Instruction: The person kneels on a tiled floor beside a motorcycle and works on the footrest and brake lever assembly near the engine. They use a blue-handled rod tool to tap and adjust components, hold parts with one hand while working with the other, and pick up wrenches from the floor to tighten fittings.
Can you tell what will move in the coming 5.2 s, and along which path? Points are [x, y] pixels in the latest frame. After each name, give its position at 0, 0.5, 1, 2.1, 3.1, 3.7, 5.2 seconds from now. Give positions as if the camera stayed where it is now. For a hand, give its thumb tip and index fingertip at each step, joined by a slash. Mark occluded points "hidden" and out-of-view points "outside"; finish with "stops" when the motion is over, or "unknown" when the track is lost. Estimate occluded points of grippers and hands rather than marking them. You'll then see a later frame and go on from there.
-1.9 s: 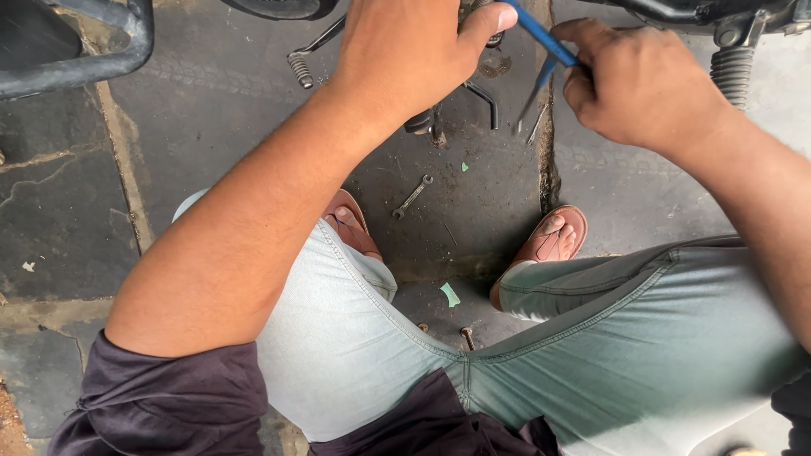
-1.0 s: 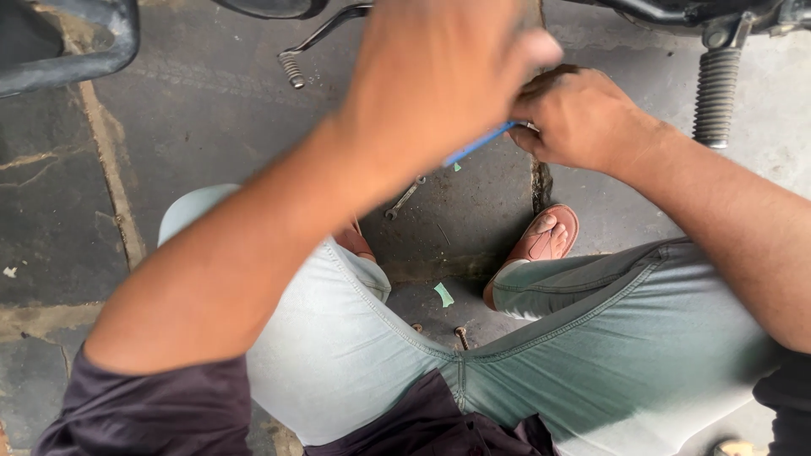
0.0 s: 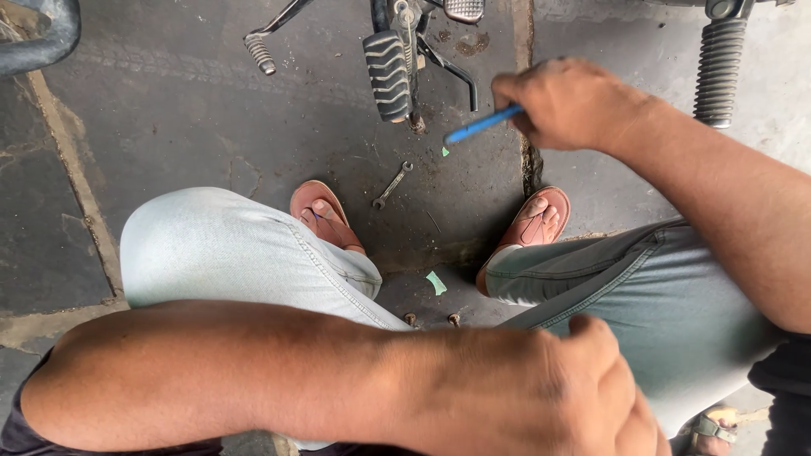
blue T-handle socket wrench: [504, 117] hidden hidden [519, 80] [524, 110] [527, 100] [488, 76]
left hand: outside/[610, 400] [639, 140]/[714, 57] [657, 204]/[711, 148] [430, 38]/outside [460, 25]/outside [459, 24]/outside [460, 25]/outside
right hand: [525, 117]/[521, 103] [418, 142]/[414, 131] [477, 96]/[473, 83] [528, 90]/[529, 65] [537, 110]/[533, 88] [547, 87]/[544, 64] [515, 79]/[518, 67]

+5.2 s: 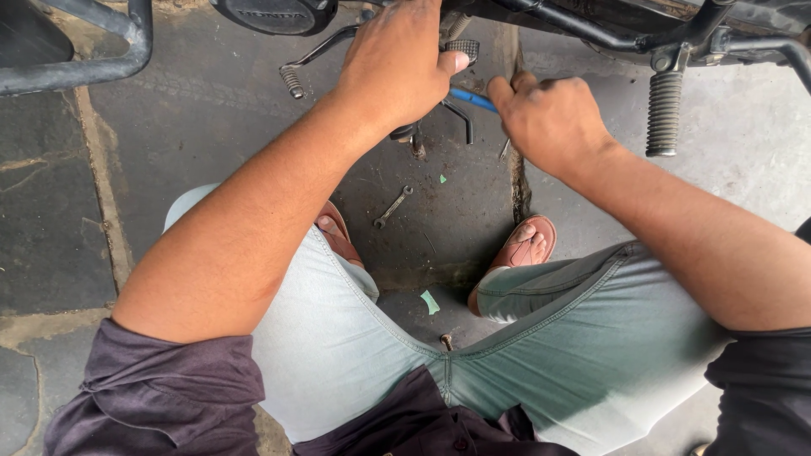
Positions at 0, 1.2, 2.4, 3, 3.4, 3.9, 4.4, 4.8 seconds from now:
blue T-handle socket wrench: [485, 104] [466, 134] [492, 95] [502, 90] [527, 73] [464, 164] stops
black heel-toe gear shift lever: [340, 37] [340, 37] [340, 37] [340, 37] [340, 37] [380, 36] [385, 42] [386, 39]
left hand: [463, 59]/outside [466, 66]/[441, 1] [448, 65]/[433, 9] [441, 62]/[433, 4] [427, 57]/[413, 9] [313, 79]/[278, 66] [302, 93]/[303, 90] [304, 102]/[304, 75]
right hand: [508, 108]/[510, 98] [491, 143]/[488, 125] [496, 89]/[487, 44] [506, 79]/[490, 34] [526, 83]/[513, 44] [476, 93]/[500, 64] [479, 57]/[484, 61] [469, 63]/[484, 51]

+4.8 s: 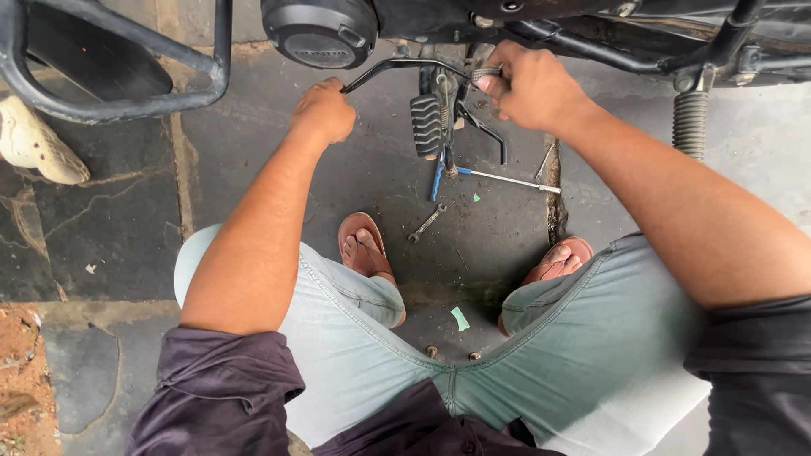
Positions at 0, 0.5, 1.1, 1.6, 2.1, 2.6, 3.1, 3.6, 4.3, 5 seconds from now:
left hand: [339, 118]/[340, 95] [338, 125]/[333, 99] [338, 116]/[334, 94] [336, 120]/[333, 95] [336, 111]/[335, 88] [337, 107]/[337, 89] [340, 103]/[343, 94] [340, 99]/[339, 95] [352, 93]/[341, 94] [344, 96]/[342, 90]
right hand: [483, 82]/[499, 71] [480, 96]/[498, 68] [482, 93]/[496, 63] [478, 96]/[495, 66] [484, 91]/[503, 62] [482, 92]/[502, 64] [483, 96]/[504, 61] [484, 90]/[507, 63] [486, 98]/[504, 62] [488, 92]/[509, 56]

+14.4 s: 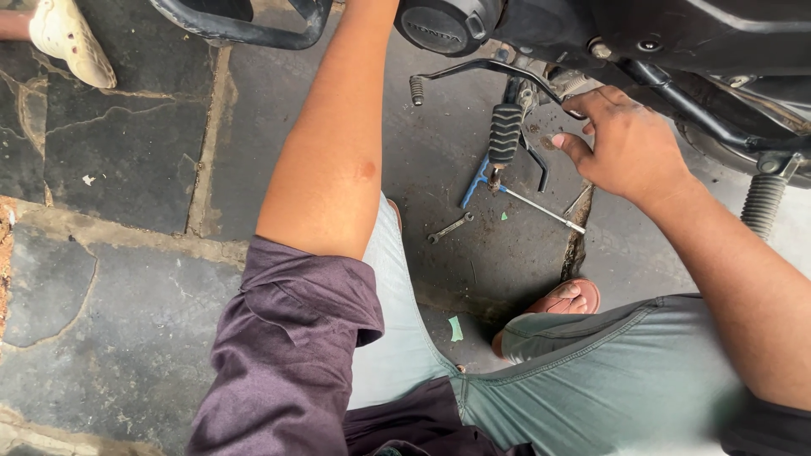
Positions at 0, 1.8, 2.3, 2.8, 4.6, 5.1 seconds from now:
blue T-handle socket wrench: [517, 196] [517, 196] [517, 196] [517, 196] [442, 238] [585, 213]
right hand: [557, 143]/[571, 111] [559, 146]/[572, 111] [560, 147]/[572, 113] [563, 138]/[582, 132] [465, 247]/[463, 233] [561, 238]/[561, 224]

